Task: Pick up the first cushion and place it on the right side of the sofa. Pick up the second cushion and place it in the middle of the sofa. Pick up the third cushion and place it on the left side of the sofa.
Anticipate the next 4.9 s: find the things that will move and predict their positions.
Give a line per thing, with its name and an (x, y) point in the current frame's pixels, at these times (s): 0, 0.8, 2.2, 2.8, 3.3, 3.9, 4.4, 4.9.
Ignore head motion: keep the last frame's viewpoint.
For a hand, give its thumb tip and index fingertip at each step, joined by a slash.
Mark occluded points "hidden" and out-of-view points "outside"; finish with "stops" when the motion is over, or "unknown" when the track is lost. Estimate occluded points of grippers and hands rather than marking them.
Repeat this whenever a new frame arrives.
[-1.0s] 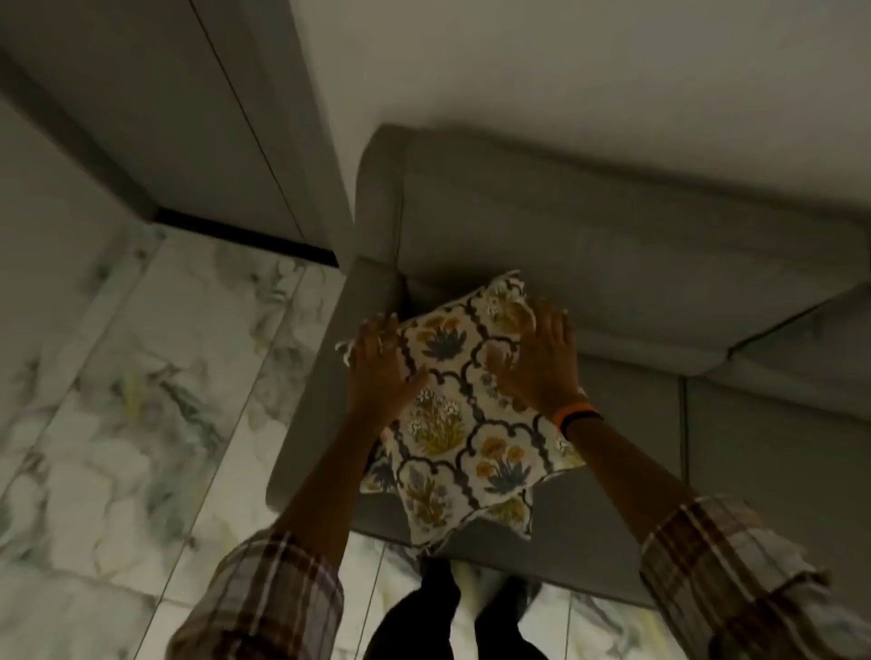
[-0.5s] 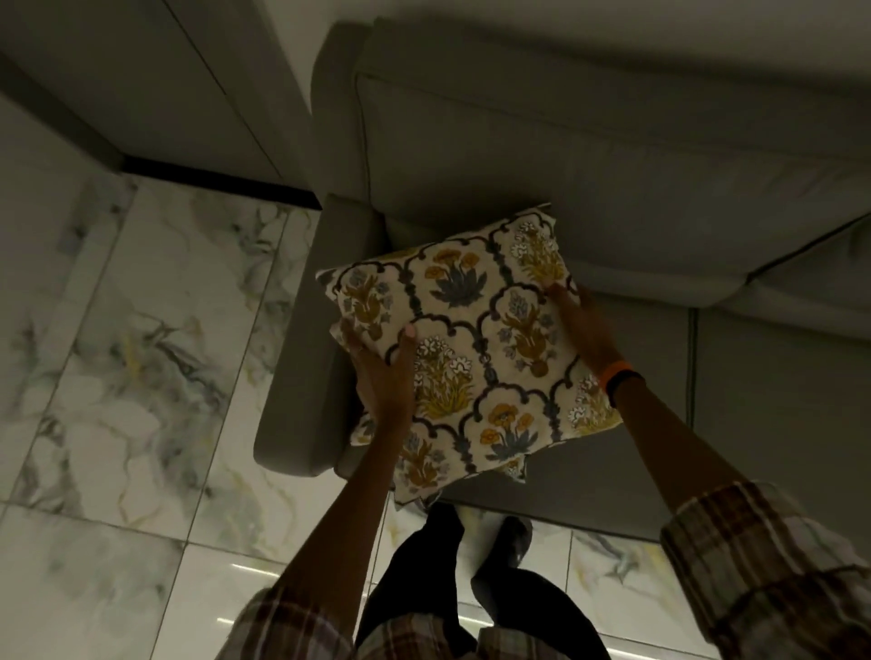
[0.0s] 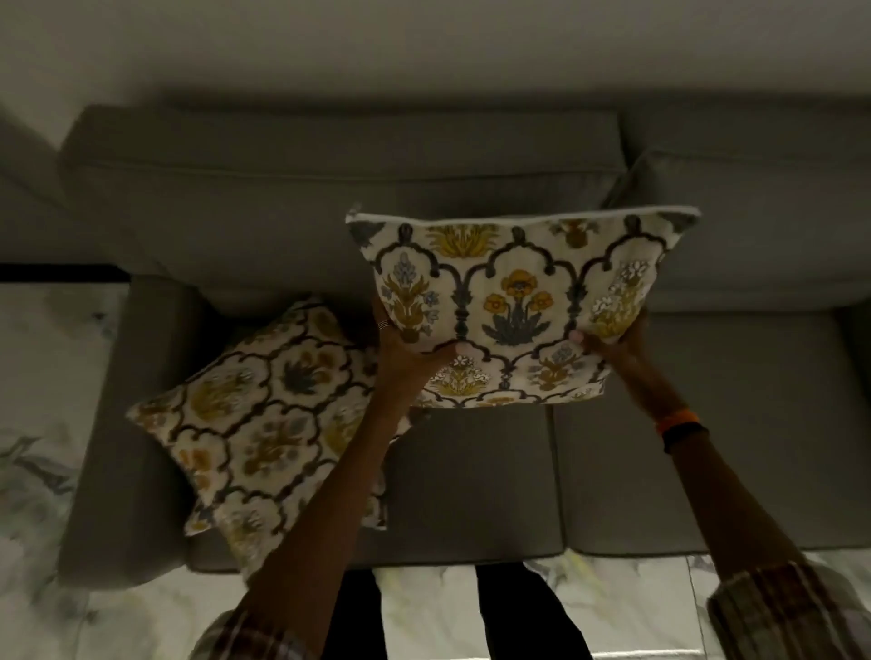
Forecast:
floral cushion with white zipper edge: (514, 308) (540, 323) stops
floral patterned cushion: (269, 433) (269, 433) (529, 317) (784, 312) (790, 319) (803, 331) (832, 336) (832, 336)
left hand: (469, 352)/(397, 295) (480, 361)/(417, 316) (553, 374)/(507, 328) outside (869, 326)/(830, 258) outside/(846, 275) (649, 431)/(618, 404) (296, 442)/(249, 431)
right hand: (571, 336)/(611, 290) (527, 403)/(545, 381) (626, 351)/(638, 311) outside/(849, 341) outside outside (671, 408)/(683, 389) (373, 435)/(397, 414)

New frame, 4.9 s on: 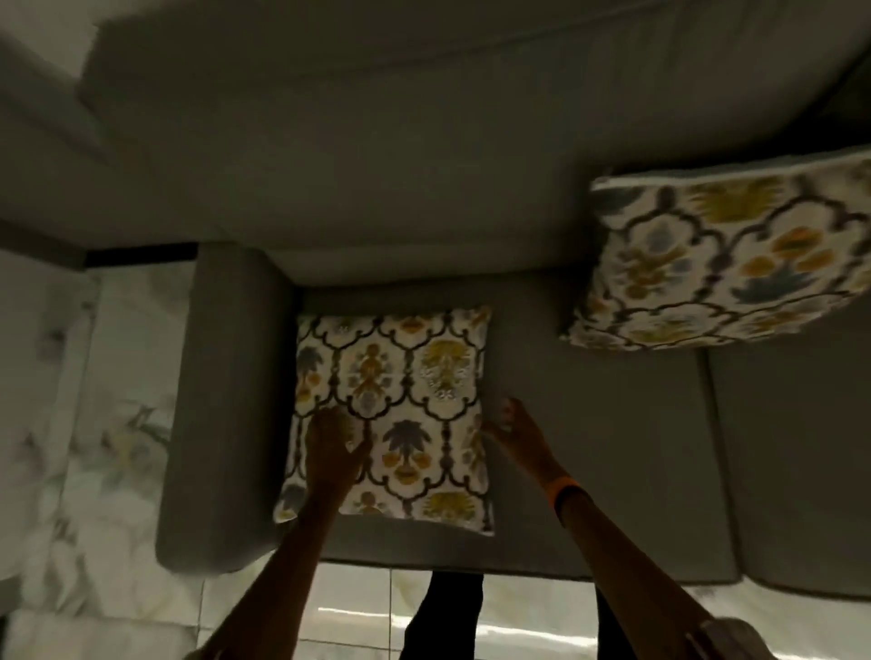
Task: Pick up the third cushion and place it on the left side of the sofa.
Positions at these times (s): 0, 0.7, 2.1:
floral patterned cushion: (392, 415) (341, 276) (436, 278)
left hand: (383, 429)/(330, 412) (291, 344)/(247, 290) (696, 303)/(654, 251)
right hand: (476, 421)/(503, 393) (409, 340)/(418, 300) (844, 292)/(863, 229)

